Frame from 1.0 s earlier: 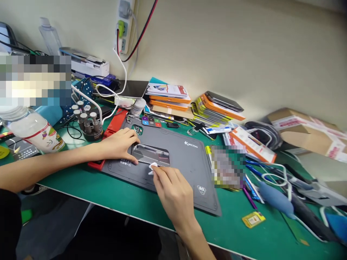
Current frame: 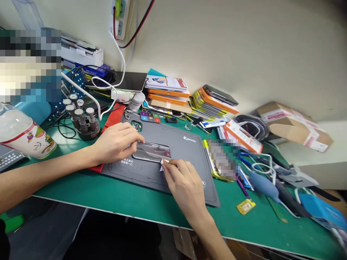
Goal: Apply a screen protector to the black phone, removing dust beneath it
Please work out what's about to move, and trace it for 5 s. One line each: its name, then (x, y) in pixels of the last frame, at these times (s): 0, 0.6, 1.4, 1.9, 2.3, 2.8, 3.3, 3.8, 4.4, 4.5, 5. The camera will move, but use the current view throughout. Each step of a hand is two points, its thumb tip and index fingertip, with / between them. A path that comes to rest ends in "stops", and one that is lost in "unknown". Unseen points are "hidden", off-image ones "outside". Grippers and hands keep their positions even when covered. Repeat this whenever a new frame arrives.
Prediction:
white cleaning wipe: (163, 165) (166, 163) (165, 160) (170, 159) (153, 156) (160, 161) (160, 158) (168, 160) (166, 158) (166, 158) (155, 157)
left hand: (135, 140)/(142, 142) (135, 138)/(142, 142) (131, 138)/(132, 145) (130, 140)/(132, 147) (131, 141)/(132, 147) (132, 142)/(132, 148) (132, 141)/(133, 147) (130, 138)/(131, 144) (128, 130)/(126, 140) (127, 128)/(125, 139) (129, 131)/(126, 142)
right hand: (166, 167)/(162, 165) (167, 165)/(162, 164) (165, 164)/(161, 163) (172, 161)/(170, 164) (154, 157)/(152, 161) (161, 162)/(160, 163) (162, 158)/(160, 161) (169, 162)/(169, 165) (168, 157)/(168, 162) (168, 157)/(167, 161) (156, 155)/(155, 158)

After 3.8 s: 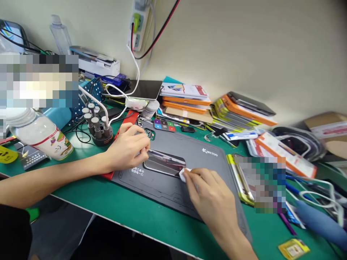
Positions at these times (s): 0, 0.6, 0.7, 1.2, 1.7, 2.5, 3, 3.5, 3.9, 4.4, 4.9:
white cleaning wipe: (183, 174) (182, 171) (181, 171) (169, 168) (146, 159) (185, 170) (180, 165) (186, 168) (181, 162) (166, 159) (169, 158)
clear screen protector: (165, 161) (165, 159) (164, 160) (160, 160) (148, 151) (165, 159) (162, 161) (162, 160) (163, 160) (159, 157) (161, 158)
left hand: (143, 147)/(144, 153) (141, 138)/(138, 148) (140, 136)/(137, 147) (142, 140)/(138, 150) (143, 141)/(140, 150) (142, 140)/(139, 149) (142, 141)/(139, 150) (141, 143)/(134, 151) (142, 147)/(133, 153) stops
right hand: (185, 176)/(184, 179) (184, 171)/(183, 175) (184, 170)/(183, 175) (170, 166)/(169, 169) (150, 158)/(148, 162) (187, 170)/(184, 172) (183, 165)/(183, 168) (185, 168)/(184, 170) (181, 162)/(179, 165) (167, 159)/(166, 161) (169, 158)/(167, 161)

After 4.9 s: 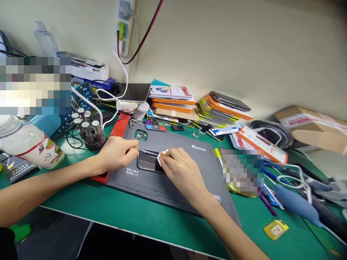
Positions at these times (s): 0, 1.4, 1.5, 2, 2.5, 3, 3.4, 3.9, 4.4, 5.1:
white cleaning wipe: (161, 157) (147, 159) (145, 158) (149, 160) (148, 157) (146, 154) (142, 154) (145, 158) (142, 155) (197, 158)
clear screen protector: (153, 157) (143, 156) (140, 156) (142, 158) (141, 158) (141, 158) (140, 158) (138, 158) (137, 160) (154, 163)
right hand: (161, 157)/(159, 160) (149, 159)/(150, 163) (147, 158)/(148, 162) (149, 160)/(150, 163) (147, 159)/(147, 161) (145, 157)/(145, 160) (142, 158)/(142, 161) (145, 158)/(146, 161) (143, 156)/(143, 158) (186, 154)/(191, 158)

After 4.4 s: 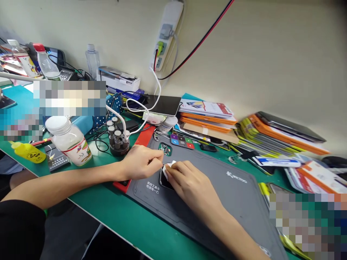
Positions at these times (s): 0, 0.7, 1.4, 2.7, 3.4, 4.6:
white cleaning wipe: (167, 169) (239, 188) (218, 179) stops
clear screen protector: (163, 174) (183, 182) (187, 179) (184, 178) (186, 183) (186, 181)
left hand: (158, 160)/(153, 167) (159, 164)/(154, 170) (167, 167)/(174, 163) (166, 169)/(168, 169) (167, 169)/(166, 169) (167, 188)/(166, 169)
right hand: (168, 170)/(167, 172) (222, 179)/(228, 185) (208, 190)/(206, 174) (214, 206)/(202, 195) (216, 208)/(206, 197) (218, 204)/(209, 193)

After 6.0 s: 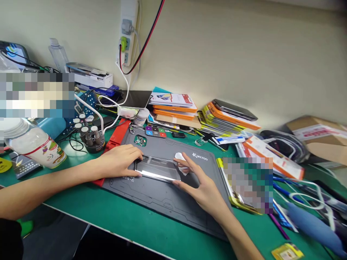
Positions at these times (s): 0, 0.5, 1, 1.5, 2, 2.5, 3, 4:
clear screen protector: (158, 169) (157, 170) (159, 167) (162, 164) (163, 165) (166, 164) (165, 164) (159, 168)
left hand: (140, 176)/(140, 161) (140, 176)/(144, 155) (141, 173)/(146, 153) (143, 171)/(147, 152) (142, 170)/(146, 150) (143, 170)/(147, 149) (143, 171)/(146, 150) (143, 176)/(149, 152)
right hand: (176, 178)/(183, 152) (175, 178)/(179, 155) (175, 179)/(176, 157) (176, 179)/(178, 156) (177, 179)/(179, 157) (199, 179)/(191, 174) (198, 180)/(189, 176) (190, 178)/(181, 171)

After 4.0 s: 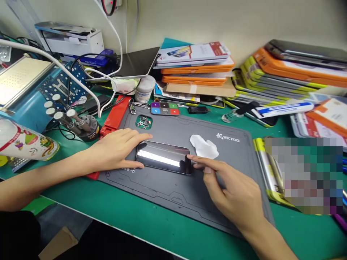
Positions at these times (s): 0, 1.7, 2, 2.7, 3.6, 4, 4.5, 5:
white cleaning wipe: (204, 147) (204, 147) (204, 147) (204, 147) (215, 173) (183, 160) (183, 158) (151, 159)
clear screen protector: (163, 157) (158, 164) (160, 163) (158, 161) (159, 157) (155, 157) (152, 158) (155, 156)
left hand: (143, 166)/(150, 137) (142, 171)/(147, 142) (141, 171)/(146, 142) (139, 171)/(145, 143) (133, 141)/(129, 144) stops

